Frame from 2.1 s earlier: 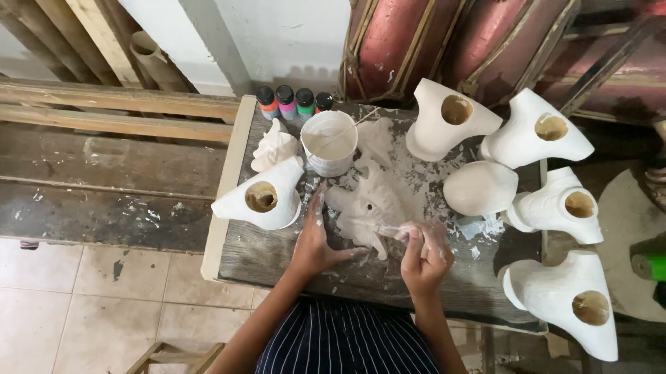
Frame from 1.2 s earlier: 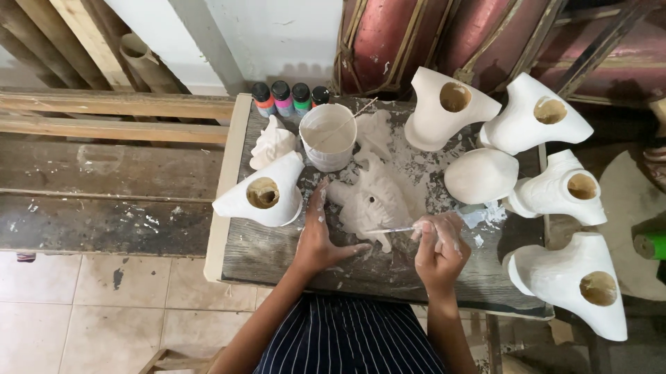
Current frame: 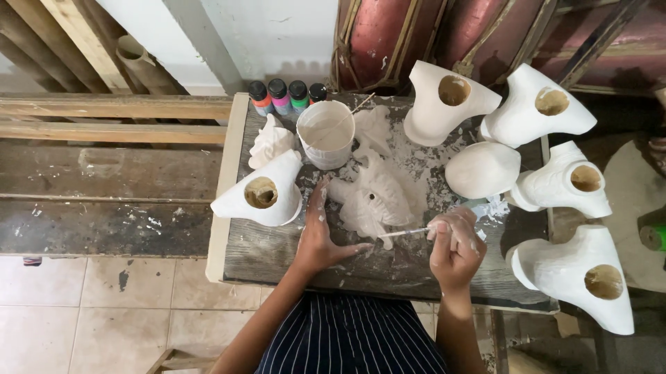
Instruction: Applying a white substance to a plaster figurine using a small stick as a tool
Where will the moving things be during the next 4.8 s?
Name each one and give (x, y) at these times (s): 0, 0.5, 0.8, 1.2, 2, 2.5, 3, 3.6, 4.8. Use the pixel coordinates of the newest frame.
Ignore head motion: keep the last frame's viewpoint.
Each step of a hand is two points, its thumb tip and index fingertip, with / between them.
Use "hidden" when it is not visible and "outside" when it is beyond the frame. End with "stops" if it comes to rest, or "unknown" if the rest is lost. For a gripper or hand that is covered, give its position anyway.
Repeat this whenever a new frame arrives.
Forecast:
thin plaster-coated brush stick: (414, 231) (422, 230) (420, 222) (420, 231) (407, 221) (391, 222) (389, 212) (379, 217) (410, 199)
right hand: (440, 219)/(429, 225) (451, 221)/(434, 226) (452, 222)/(435, 226) (448, 217)/(432, 224) (420, 213)/(411, 222) (408, 210)/(402, 215) (401, 207)/(393, 210) (397, 210)/(391, 215) (427, 194)/(418, 197)

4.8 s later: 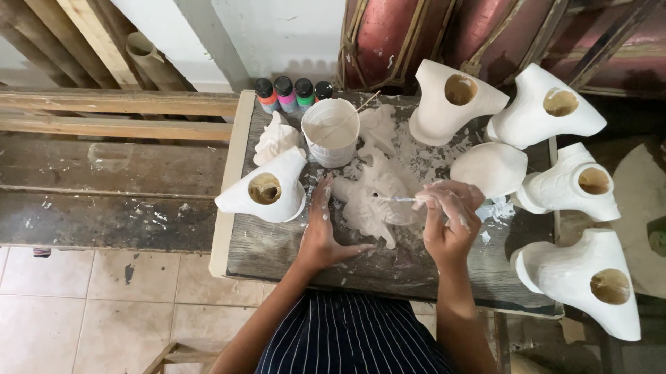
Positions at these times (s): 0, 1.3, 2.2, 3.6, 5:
thin plaster-coated brush stick: (412, 199) (411, 206) (415, 204) (431, 227) (424, 228)
right hand: (429, 195)/(419, 197) (426, 192)/(418, 204) (427, 192)/(419, 202) (465, 214)/(446, 221) (446, 214)/(435, 225)

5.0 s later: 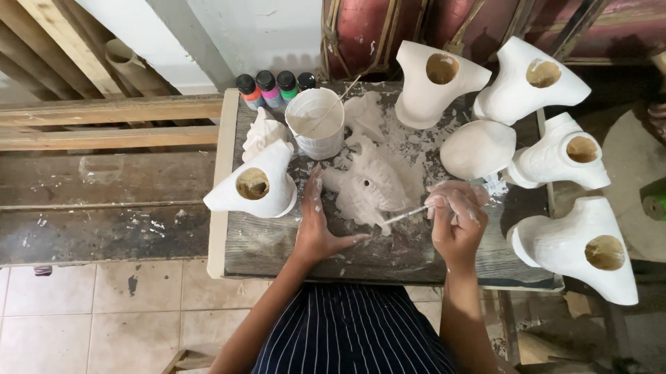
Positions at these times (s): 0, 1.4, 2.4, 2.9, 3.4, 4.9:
thin plaster-coated brush stick: (416, 211) (413, 197) (420, 202) (424, 197) (428, 176) (417, 166)
right hand: (438, 194)/(428, 207) (437, 185)/(429, 192) (436, 193)/(428, 196) (446, 187)/(435, 194) (468, 157)/(449, 165) (455, 131)/(437, 148)

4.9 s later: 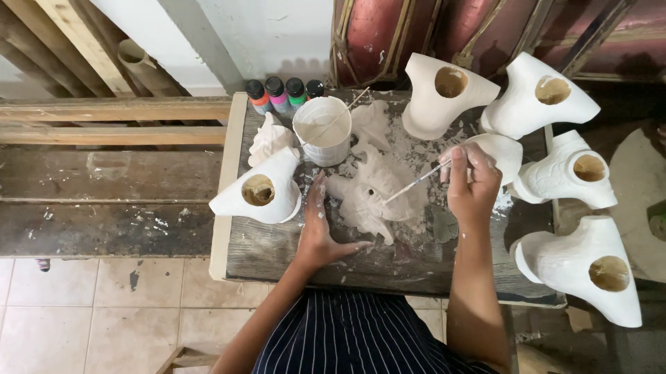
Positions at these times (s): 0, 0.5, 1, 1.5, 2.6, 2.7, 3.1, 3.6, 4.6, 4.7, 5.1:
thin plaster-coated brush stick: (420, 179) (418, 180) (412, 170) (404, 167) (403, 164) (399, 162) (390, 172) (396, 181) (396, 203) (400, 187) (415, 200)
right hand: (459, 146)/(441, 162) (451, 144)/(435, 161) (444, 139)/(431, 158) (432, 136)/(418, 154) (430, 132)/(417, 150) (436, 133)/(420, 150) (420, 145)/(408, 160) (403, 170)/(398, 177) (406, 172)/(406, 190) (412, 174)/(405, 183) (433, 175)/(424, 185)

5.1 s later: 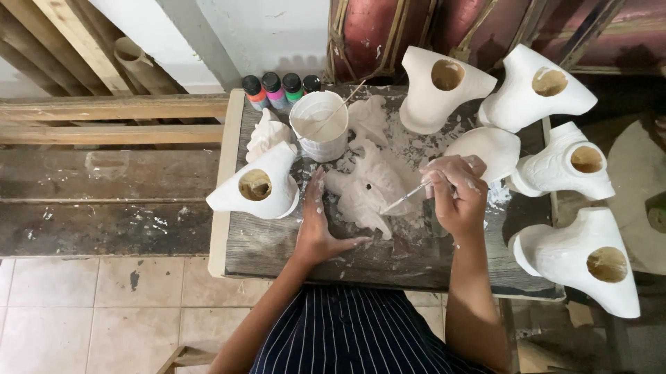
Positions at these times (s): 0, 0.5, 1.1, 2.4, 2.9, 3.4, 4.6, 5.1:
thin plaster-coated brush stick: (413, 192) (422, 196) (429, 186) (429, 157) (429, 157) (417, 151) (405, 148) (417, 166)
right hand: (431, 167)/(422, 177) (455, 180)/(443, 188) (471, 159)/(454, 174) (469, 130)/(453, 147) (473, 127)/(456, 145) (461, 121)/(441, 134) (430, 113)/(418, 133) (445, 123)/(434, 145)

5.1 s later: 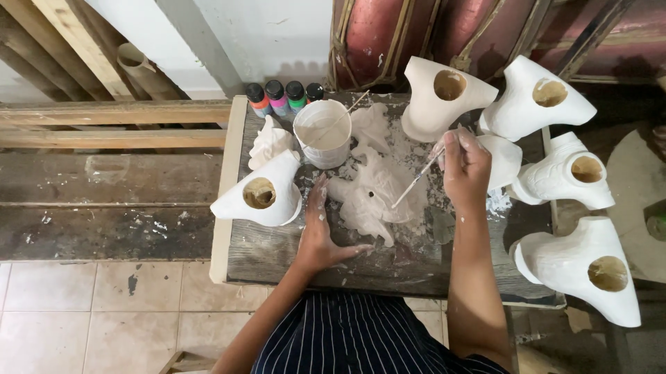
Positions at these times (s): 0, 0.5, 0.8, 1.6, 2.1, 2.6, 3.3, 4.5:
thin plaster-coated brush stick: (420, 175) (421, 171) (416, 159) (401, 159) (397, 161) (413, 169) (406, 168) (396, 164)
right hand: (449, 133)/(437, 153) (457, 132)/(441, 147) (452, 125)/(437, 139) (433, 119)/(421, 137) (425, 122)/(414, 142) (447, 132)/(433, 153) (434, 131)/(422, 151) (423, 129)/(412, 147)

